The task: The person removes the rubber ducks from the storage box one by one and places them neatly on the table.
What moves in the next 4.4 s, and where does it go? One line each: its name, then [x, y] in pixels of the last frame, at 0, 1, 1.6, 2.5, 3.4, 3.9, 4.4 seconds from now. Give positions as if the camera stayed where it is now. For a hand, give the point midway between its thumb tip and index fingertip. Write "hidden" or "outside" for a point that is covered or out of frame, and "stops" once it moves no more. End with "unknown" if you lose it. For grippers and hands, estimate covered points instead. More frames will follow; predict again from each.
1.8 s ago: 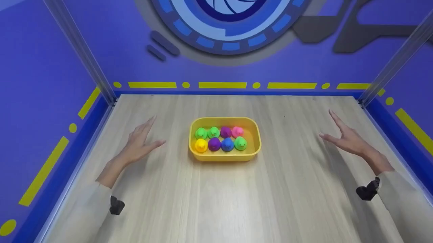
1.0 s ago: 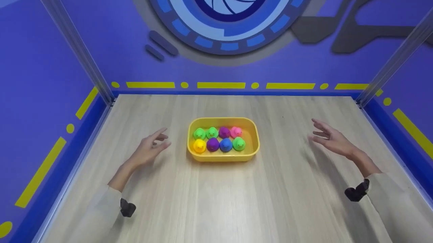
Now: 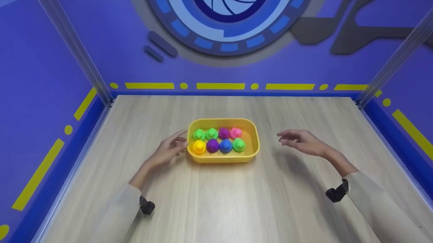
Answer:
green rubber duck: [239, 145] [239, 145] [238, 145] [239, 148] [240, 146] [247, 136] [254, 132]
left hand: [190, 139] [193, 141] [194, 142] [195, 141] [195, 143] stops
right hand: [281, 142] [245, 141] [239, 148] [241, 150] [238, 150] [246, 142] [253, 137]

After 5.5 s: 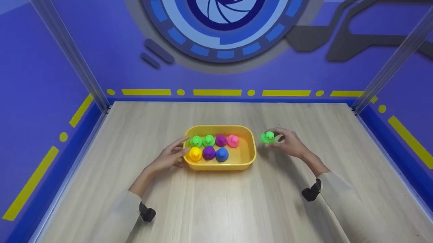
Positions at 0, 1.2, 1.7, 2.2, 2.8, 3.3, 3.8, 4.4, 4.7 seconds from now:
right hand: [268, 142] [267, 144] [274, 145] [281, 142] [259, 142] [245, 136] [235, 139] [233, 145] [233, 145]

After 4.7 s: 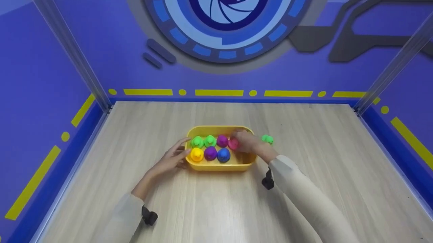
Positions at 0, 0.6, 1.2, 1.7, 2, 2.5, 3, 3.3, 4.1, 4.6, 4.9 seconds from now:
pink rubber duck: [233, 144] [233, 146] [235, 146] [237, 141] [242, 140] [255, 135] [266, 133] [271, 132] [285, 134] [285, 139] [284, 141]
right hand: [235, 146] [235, 150] [236, 149] [238, 145] [243, 143] [256, 139] [267, 137] [272, 135] [287, 137] [288, 142] [287, 144]

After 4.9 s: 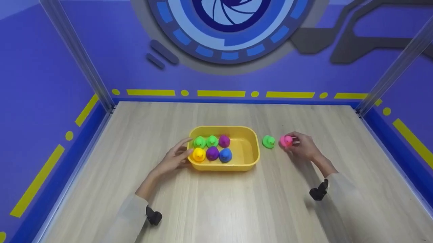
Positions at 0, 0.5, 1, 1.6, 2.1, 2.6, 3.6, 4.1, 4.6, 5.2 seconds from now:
right hand: [289, 145] [284, 146] [284, 146] [288, 142] [279, 136] [263, 137] [234, 147] [225, 156] [229, 161] [229, 163]

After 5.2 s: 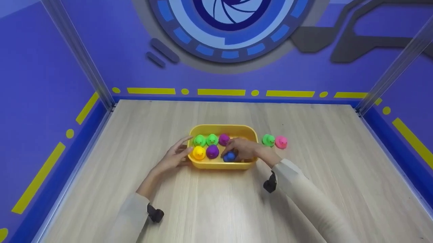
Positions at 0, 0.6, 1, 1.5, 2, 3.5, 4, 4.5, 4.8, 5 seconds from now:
blue rubber duck: [229, 157] [229, 154] [231, 149] [240, 141] [256, 135] [304, 136] [303, 142] [298, 147] [295, 145] [294, 144]
right hand: [228, 161] [231, 158] [233, 153] [240, 146] [255, 138] [303, 140] [303, 145] [300, 149] [298, 147] [297, 145]

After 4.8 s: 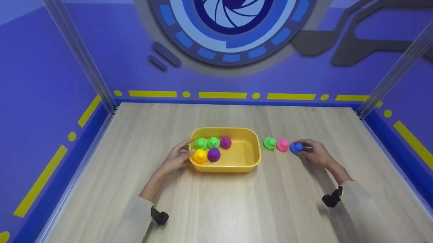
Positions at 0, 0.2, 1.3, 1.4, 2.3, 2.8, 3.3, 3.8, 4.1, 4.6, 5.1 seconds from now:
magenta-purple rubber duck: [226, 142] [226, 142] [226, 142] [226, 142] [226, 142] [226, 142] [226, 142] [226, 142] [226, 145] [229, 148] [229, 153]
right hand: [299, 150] [298, 148] [307, 143] [307, 141] [282, 134] [259, 135] [243, 136] [229, 147] [228, 149] [229, 153] [228, 158]

